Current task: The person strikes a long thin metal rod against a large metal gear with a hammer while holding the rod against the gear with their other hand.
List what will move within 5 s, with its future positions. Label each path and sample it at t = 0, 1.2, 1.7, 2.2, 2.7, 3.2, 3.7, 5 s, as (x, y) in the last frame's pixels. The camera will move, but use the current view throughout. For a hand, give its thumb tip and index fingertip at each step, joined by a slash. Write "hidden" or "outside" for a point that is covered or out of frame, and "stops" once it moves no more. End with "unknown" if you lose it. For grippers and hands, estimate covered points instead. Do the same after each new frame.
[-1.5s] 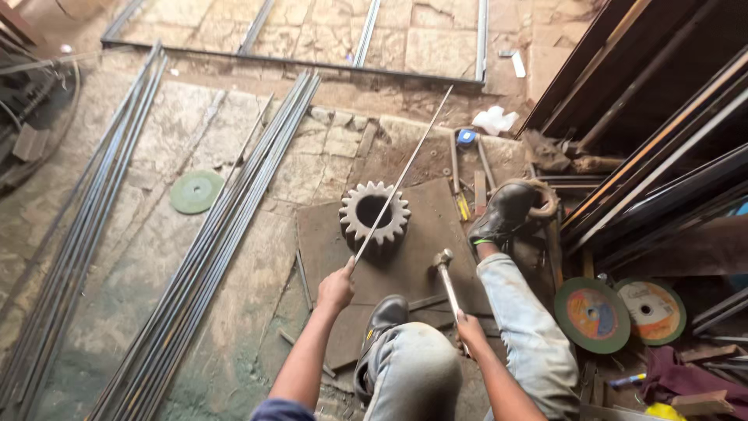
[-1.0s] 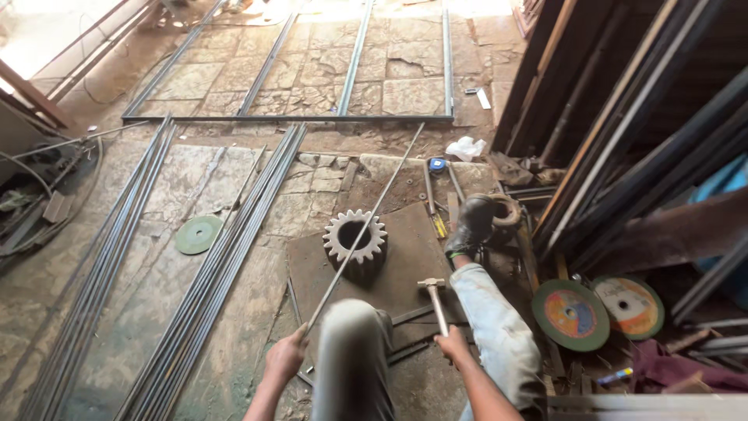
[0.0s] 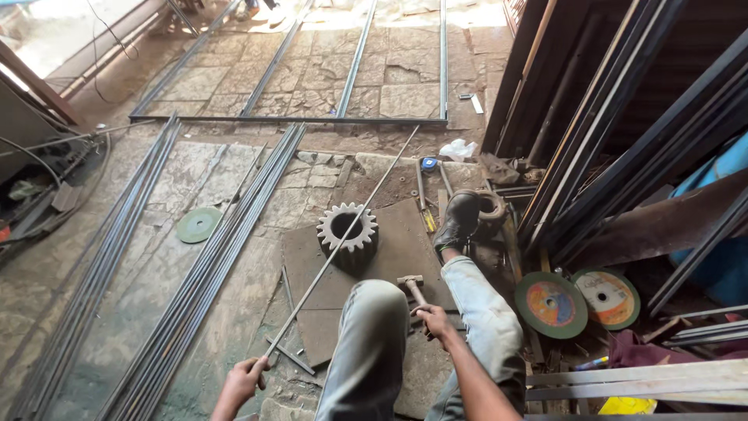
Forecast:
long thin metal rod: (341, 243) (360, 218) (360, 171) (402, 130) (403, 124) (399, 118) (370, 192) (391, 189)
ball-peen hammer: (420, 299) (414, 283) (408, 274) hidden hidden hidden (411, 274) (422, 246)
left hand: (270, 352)/(273, 365) (295, 348)/(298, 345) (335, 234)/(343, 246) (415, 167)/(428, 176) (413, 153)/(425, 163) (407, 148)/(418, 154) (343, 274)/(346, 284) (371, 252)/(371, 265)
right hand: (416, 309)/(408, 311) (413, 292)/(410, 291) (407, 278)/(412, 279) (412, 273)/(420, 272) (407, 277)/(420, 275) (411, 278)/(424, 283) (401, 283)/(406, 284) (424, 274)/(421, 283)

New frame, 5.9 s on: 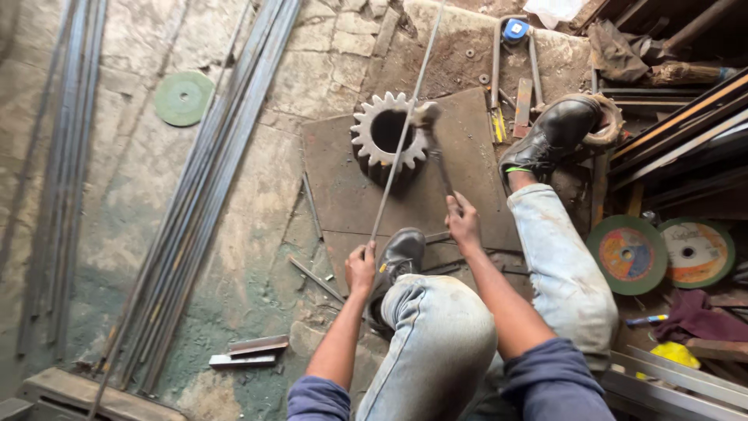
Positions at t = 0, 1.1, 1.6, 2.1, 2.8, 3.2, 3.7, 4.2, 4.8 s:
long thin metal rod: (408, 123) (507, 41) (389, 144) (420, 98) (418, 112) (377, 199) (360, 245) (345, 262) (347, 275)
ball-peen hammer: (441, 167) (434, 185) (427, 188) (435, 190) (443, 194) (461, 152) (446, 157) (431, 168) (425, 168)
left hand: (372, 238)/(370, 249) (504, 113)/(523, 122) (343, 308)/(342, 307) (370, 218)/(366, 232) (369, 215)/(374, 223) (348, 259)/(346, 267) (336, 296)/(332, 296) (306, 339)/(306, 339) (292, 377)/(288, 406)
right hand: (448, 196)/(450, 191) (449, 218)/(451, 214) (441, 215)/(442, 212) (448, 220)/(447, 218) (455, 216)/(450, 241) (469, 193)/(460, 212) (460, 185)/(456, 209) (444, 186)/(445, 211) (441, 189)/(443, 212)

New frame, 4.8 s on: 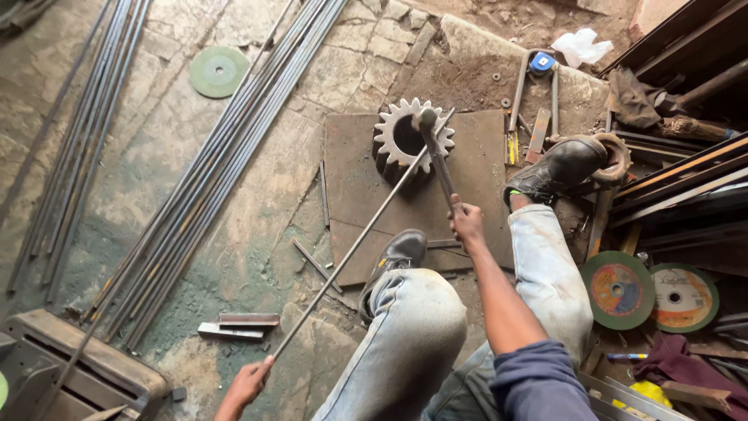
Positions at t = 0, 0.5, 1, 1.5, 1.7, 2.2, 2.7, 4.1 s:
long thin metal rod: (346, 260) (339, 260) (369, 206) (400, 137) (401, 140) (403, 137) (449, 104) (453, 78)
ball-peen hammer: (442, 171) (479, 123) (457, 185) (453, 210) (455, 218) (464, 216) (467, 217) (472, 210)
left hand: (276, 347)/(267, 374) (252, 373)/(244, 393) (311, 296)/(307, 305) (342, 245)/(339, 233) (309, 291)/(308, 283) (311, 281)/(307, 273) (393, 210)/(394, 224) (407, 176)/(406, 189)
right hand: (454, 193)/(451, 216) (474, 164)/(466, 182) (444, 212)/(452, 228) (438, 237)/(451, 232) (443, 241)/(453, 231) (454, 239)/(464, 219) (459, 231)/(469, 215) (465, 216)/(476, 214)

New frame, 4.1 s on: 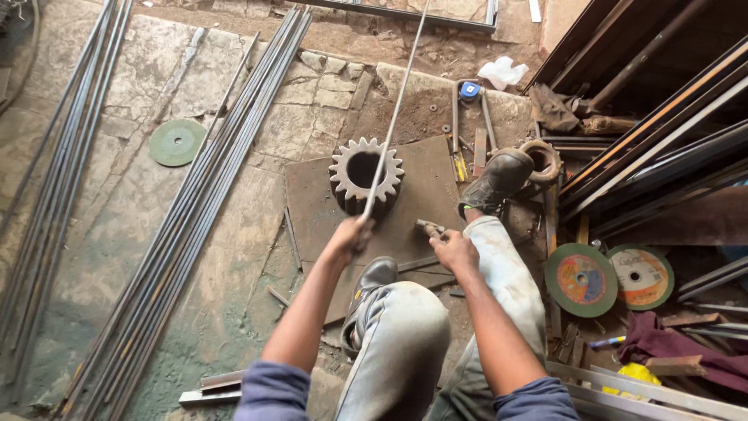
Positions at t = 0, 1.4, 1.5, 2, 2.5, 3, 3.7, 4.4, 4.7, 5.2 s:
long thin metal rod: (393, 120) (406, 131) (394, 144) (354, 238) (339, 251) (342, 243) (363, 192) (390, 152) (426, 116) (479, 91)
ball-peen hammer: (437, 234) (432, 257) (428, 260) (419, 189) (421, 181) (412, 214) (412, 224) (410, 219) (397, 193) (409, 209)
left hand: (369, 213)/(371, 225) (355, 235)/(359, 248) (343, 246)/(345, 257) (326, 283)/(327, 290) (305, 311)/(301, 318) (297, 333)/(291, 336) (305, 316)/(301, 307) (347, 278)/(347, 285) (416, 201)/(421, 211) (485, 129)/(515, 143)
right hand: (431, 241)/(442, 237) (425, 264)/(426, 267) (418, 266)/(416, 275) (420, 231)/(423, 224) (427, 221)/(425, 215) (421, 238)/(425, 243) (418, 246)/(424, 252) (421, 241)/(429, 247) (420, 244)/(427, 249) (418, 256)/(426, 258)

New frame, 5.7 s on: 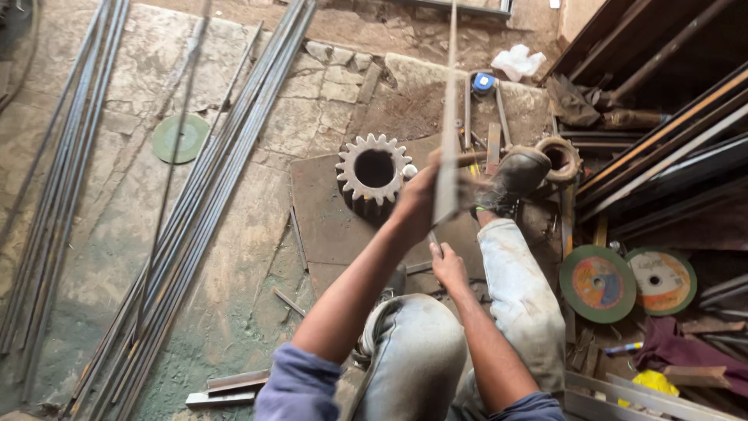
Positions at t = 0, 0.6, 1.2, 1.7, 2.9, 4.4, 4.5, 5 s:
long thin metal rod: (450, 111) (389, 174) (385, 192) (405, 178) (387, 198) (340, 271) (334, 283) (327, 307)
ball-peen hammer: (429, 232) (436, 217) (426, 203) (430, 220) (432, 220) (433, 174) (424, 183) (430, 182)
left hand: (433, 158)/(468, 165) (333, 323)/(337, 329) (324, 354)/(328, 361) (388, 252)/(396, 263) (370, 294)/(368, 287) (308, 335)/(305, 336) (303, 346)/(299, 347) (280, 401)/(277, 398)
right hand: (433, 243)/(437, 254) (445, 237)/(436, 251) (439, 227)/(440, 227) (441, 246)/(439, 252) (444, 240)/(439, 249) (441, 218)/(438, 218) stops

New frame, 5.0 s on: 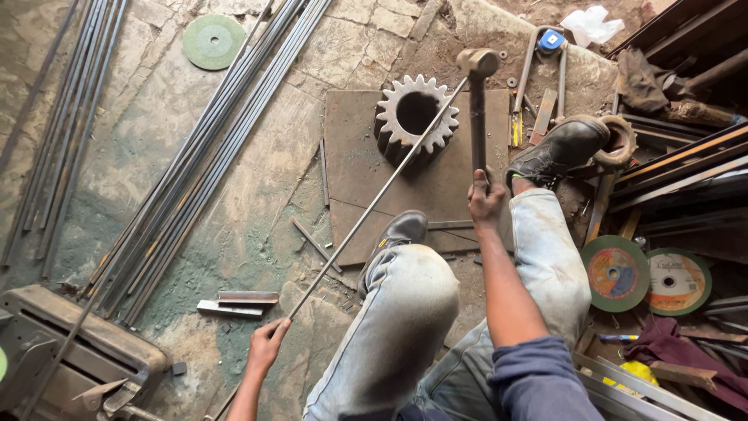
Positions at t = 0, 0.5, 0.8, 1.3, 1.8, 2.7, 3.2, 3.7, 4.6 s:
long thin metal rod: (346, 241) (347, 196) (303, 201) (131, 221) (306, 169) (380, 166) (373, 179) (373, 179) (415, 92)
ball-peen hammer: (478, 129) (446, 157) (438, 161) (454, 162) (438, 163) (440, 161) (436, 157) (431, 160) (436, 165)
left hand: (290, 319)/(287, 316) (292, 292)/(295, 293) (186, 206)/(200, 208) outside/(11, 238) (228, 256)/(258, 244) (340, 229)/(362, 236) (323, 227)/(316, 230) (320, 256)/(310, 262) (326, 237)/(325, 243)
right hand: (477, 173)/(474, 171) (451, 182)/(451, 196) (444, 187)/(445, 194) (449, 184)/(448, 195) (441, 187)/(440, 198) (446, 183)/(445, 194) (439, 183)/(438, 194) (438, 186)/(436, 197) (440, 190)/(439, 202)

